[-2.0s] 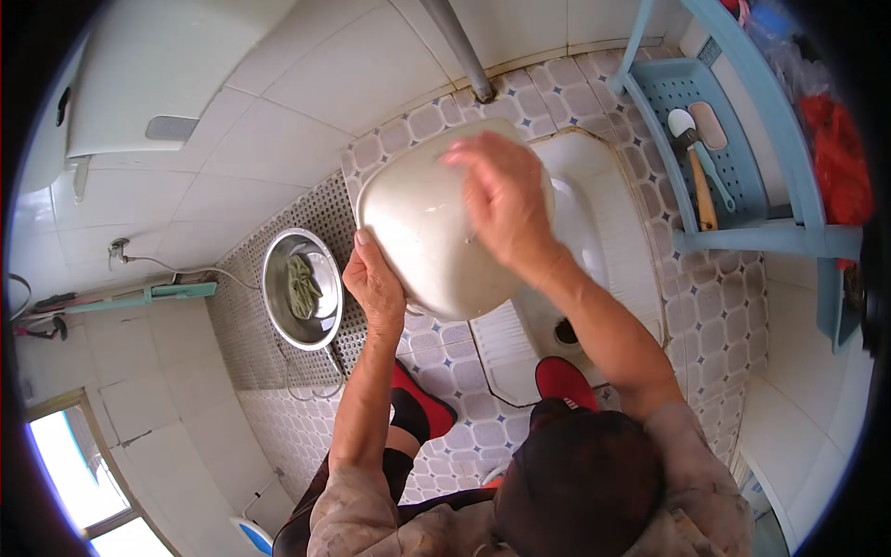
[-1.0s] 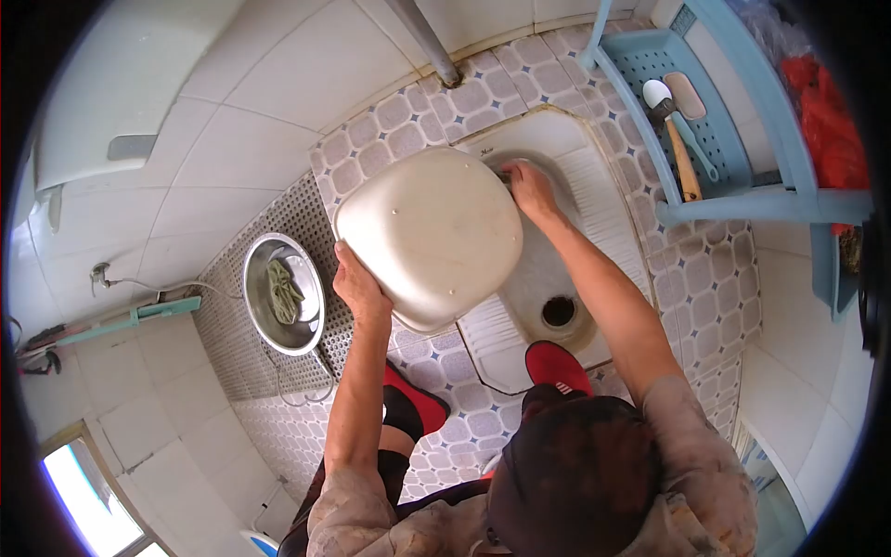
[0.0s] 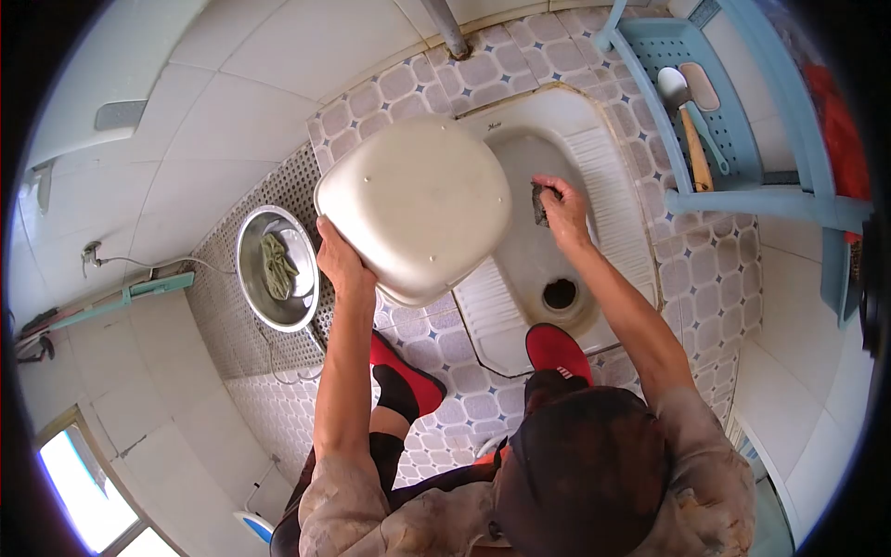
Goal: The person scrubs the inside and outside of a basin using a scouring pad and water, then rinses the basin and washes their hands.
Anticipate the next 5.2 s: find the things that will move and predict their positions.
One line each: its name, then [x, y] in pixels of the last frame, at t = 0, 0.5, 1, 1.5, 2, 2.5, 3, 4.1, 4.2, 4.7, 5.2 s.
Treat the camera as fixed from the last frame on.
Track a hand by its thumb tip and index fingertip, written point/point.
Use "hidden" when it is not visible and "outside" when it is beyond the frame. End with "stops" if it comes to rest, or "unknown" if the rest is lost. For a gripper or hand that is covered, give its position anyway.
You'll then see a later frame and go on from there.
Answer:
cream plastic basin: [414, 209] [418, 206] [385, 156] [422, 195] [408, 199] [408, 199] [408, 199] [411, 172] [426, 167] [425, 168] [407, 172]
grey scouring pad: [540, 203] hidden hidden hidden [536, 224] [407, 226] [540, 148] [503, 210] [447, 236] [449, 233] [518, 208]
left hand: [320, 217]/[343, 213] [334, 224]/[357, 219] [291, 187]/[313, 184] [442, 287]/[439, 280] [458, 278]/[453, 255] [418, 177]/[449, 151] [430, 211]/[440, 204] [403, 249]/[401, 237] [413, 247]/[408, 234] [403, 253]/[407, 241] [384, 256]/[389, 245]
right hand: [541, 198]/[530, 186] [484, 173]/[478, 142] [521, 227]/[510, 204] [533, 220]/[526, 200] [537, 220]/[531, 204] [421, 223]/[407, 215] [540, 136]/[534, 124] [506, 221]/[504, 199] [467, 250]/[450, 231] [472, 255]/[448, 238] [531, 219]/[523, 198]

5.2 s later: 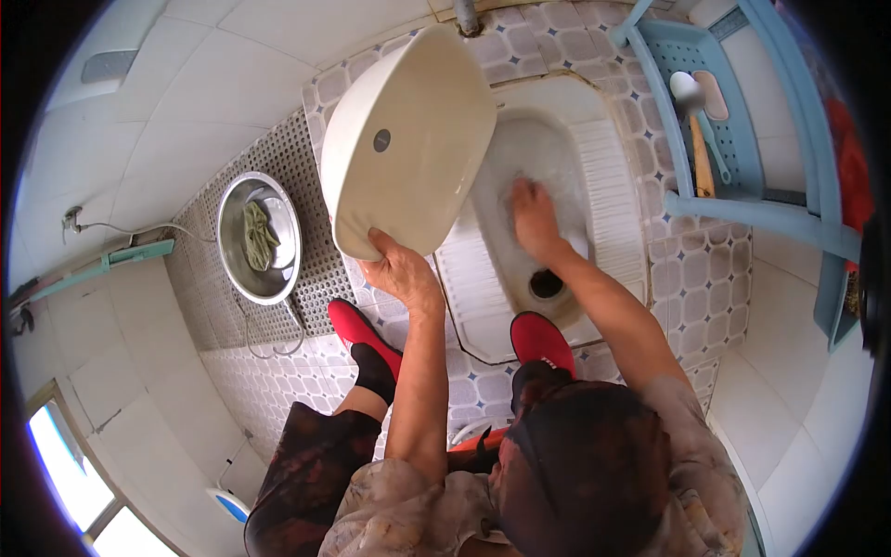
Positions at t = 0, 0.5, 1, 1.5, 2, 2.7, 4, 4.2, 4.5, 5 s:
cream plastic basin: [405, 143] [424, 136] [452, 122] [453, 110] [438, 136] [445, 151] [440, 151] [445, 152] [458, 121] [413, 139]
grey scouring pad: [512, 192] [408, 225] [412, 213] [418, 195] [419, 217] [499, 153] [486, 165] [468, 186] [447, 197] [415, 222]
left hand: [373, 230]/[379, 219] [391, 233]/[354, 208] [421, 203]/[361, 179] [452, 242]/[412, 207] [424, 231]/[416, 211] [392, 227]/[345, 177] [381, 215]/[345, 171] [378, 200]/[341, 154] [408, 195]/[386, 168] [374, 226]/[364, 207]
right hand: [525, 204]/[519, 182] [443, 254]/[416, 227] [419, 239]/[408, 210] [392, 190]/[396, 174] [424, 214]/[399, 205] [511, 179]/[498, 161] [495, 193]/[479, 165] [486, 217]/[466, 192] [469, 222]/[446, 201] [447, 251]/[418, 227]

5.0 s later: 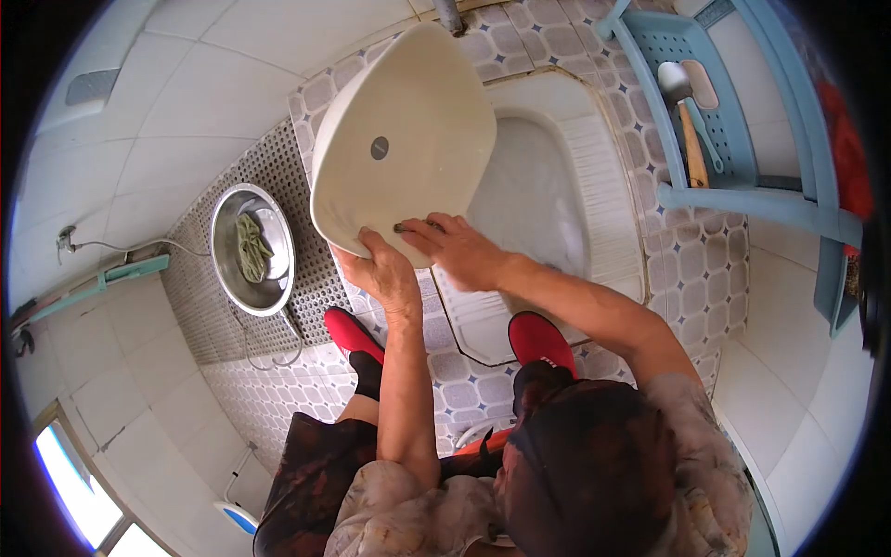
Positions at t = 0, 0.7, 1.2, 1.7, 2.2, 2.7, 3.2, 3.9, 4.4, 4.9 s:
cream plastic basin: [400, 143] [401, 150] [415, 152] [448, 175] [425, 164] [397, 158] [386, 164] [398, 147] [416, 155] [435, 151]
grey scouring pad: [406, 227] [497, 192] [425, 187] [481, 140] [440, 244] [497, 181] [502, 175] [403, 209] [397, 217] [403, 206]
left hand: [364, 234]/[353, 215] [358, 237]/[345, 218] [377, 235]/[362, 211] [406, 240]/[392, 214] [384, 241]/[368, 216] [349, 241]/[334, 215] [344, 249]/[329, 225] [356, 242]/[339, 216] [374, 235]/[360, 214] [390, 238]/[374, 212]
right hand: [440, 255]/[409, 232] [508, 214]/[500, 191] [438, 201]/[423, 171] [493, 176]/[482, 142] [465, 264]/[442, 256] [508, 197]/[502, 176] [514, 191]/[511, 162] [420, 245]/[397, 230] [410, 233]/[399, 227] [412, 225]/[407, 214]

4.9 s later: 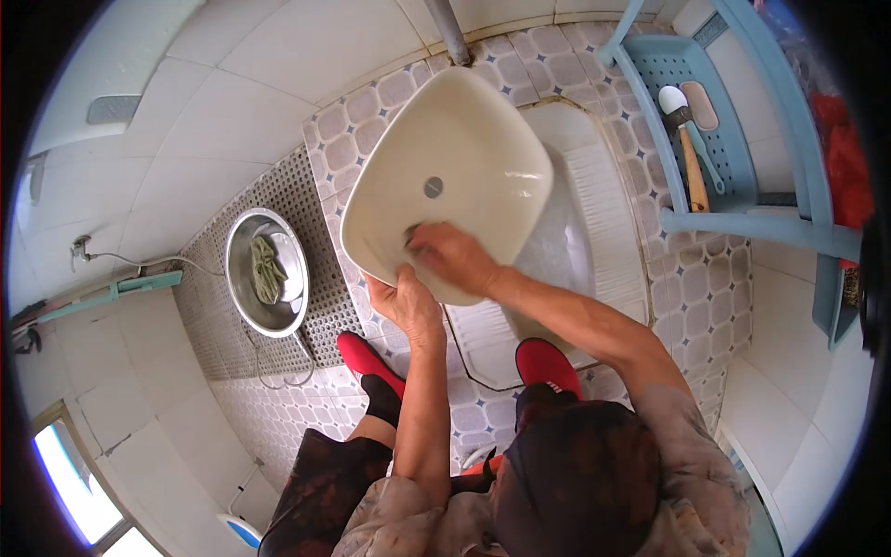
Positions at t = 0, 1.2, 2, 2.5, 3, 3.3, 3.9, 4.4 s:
cream plastic basin: [445, 185] [404, 173] [370, 216] [361, 213] [383, 187] [391, 183] [368, 206] [415, 186]
grey scouring pad: [415, 237] [522, 195] [528, 206] [533, 172] [540, 159] [500, 192] [463, 208] [440, 218]
left hand: [403, 267]/[388, 243] [369, 262]/[339, 242] [343, 285]/[321, 273] [360, 287]/[328, 275] [386, 272]/[358, 261] [388, 269]/[358, 258] [361, 291]/[342, 278] [399, 275]/[371, 261]
right hand: [423, 255]/[418, 245] [516, 226]/[515, 204] [520, 180]/[517, 193] [527, 159]/[507, 138] [512, 155]/[511, 166] [477, 186]/[480, 177] [491, 243]/[479, 218] [441, 215]/[434, 198]

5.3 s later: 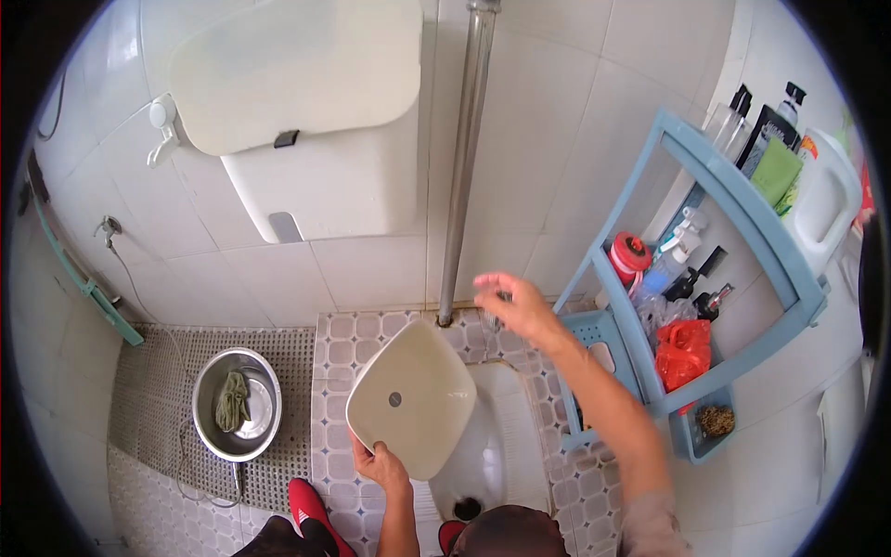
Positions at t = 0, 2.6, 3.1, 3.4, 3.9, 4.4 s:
cream plastic basin: [411, 398] hidden [413, 409] [406, 409] [398, 407] [389, 408]
grey scouring pad: [498, 304] hidden [570, 507] [583, 511] [557, 485] [517, 471]

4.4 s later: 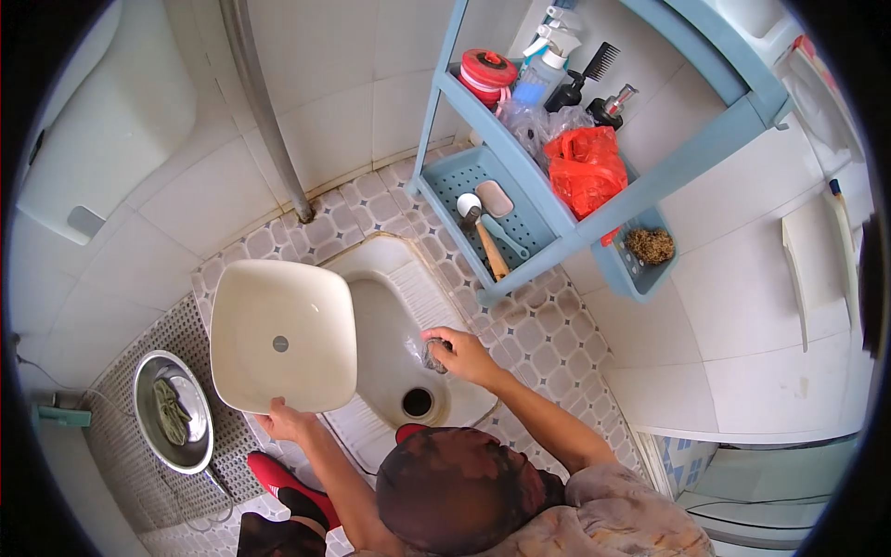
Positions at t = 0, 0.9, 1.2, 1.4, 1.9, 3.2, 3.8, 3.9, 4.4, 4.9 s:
grey scouring pad: [437, 354] [425, 342] [423, 339] [415, 338] [396, 337] [384, 366] [362, 324] [362, 305] [364, 301] [277, 372]
left hand: [278, 400]/[258, 392] [269, 407]/[250, 412] [263, 398]/[233, 399] [329, 355]/[324, 334] [387, 340]/[390, 329] [374, 346]/[388, 362] [369, 306]/[379, 305] [371, 288]/[382, 295] [380, 288]/[378, 312] [288, 343]/[293, 364]
right hand: [431, 348]/[426, 337] [417, 338]/[416, 322] [410, 331]/[407, 323] [406, 323]/[406, 344] [402, 325]/[397, 348] [441, 348]/[440, 335] [442, 376]/[447, 345] [442, 375]/[447, 344] [441, 377]/[447, 346] [467, 384]/[472, 379]

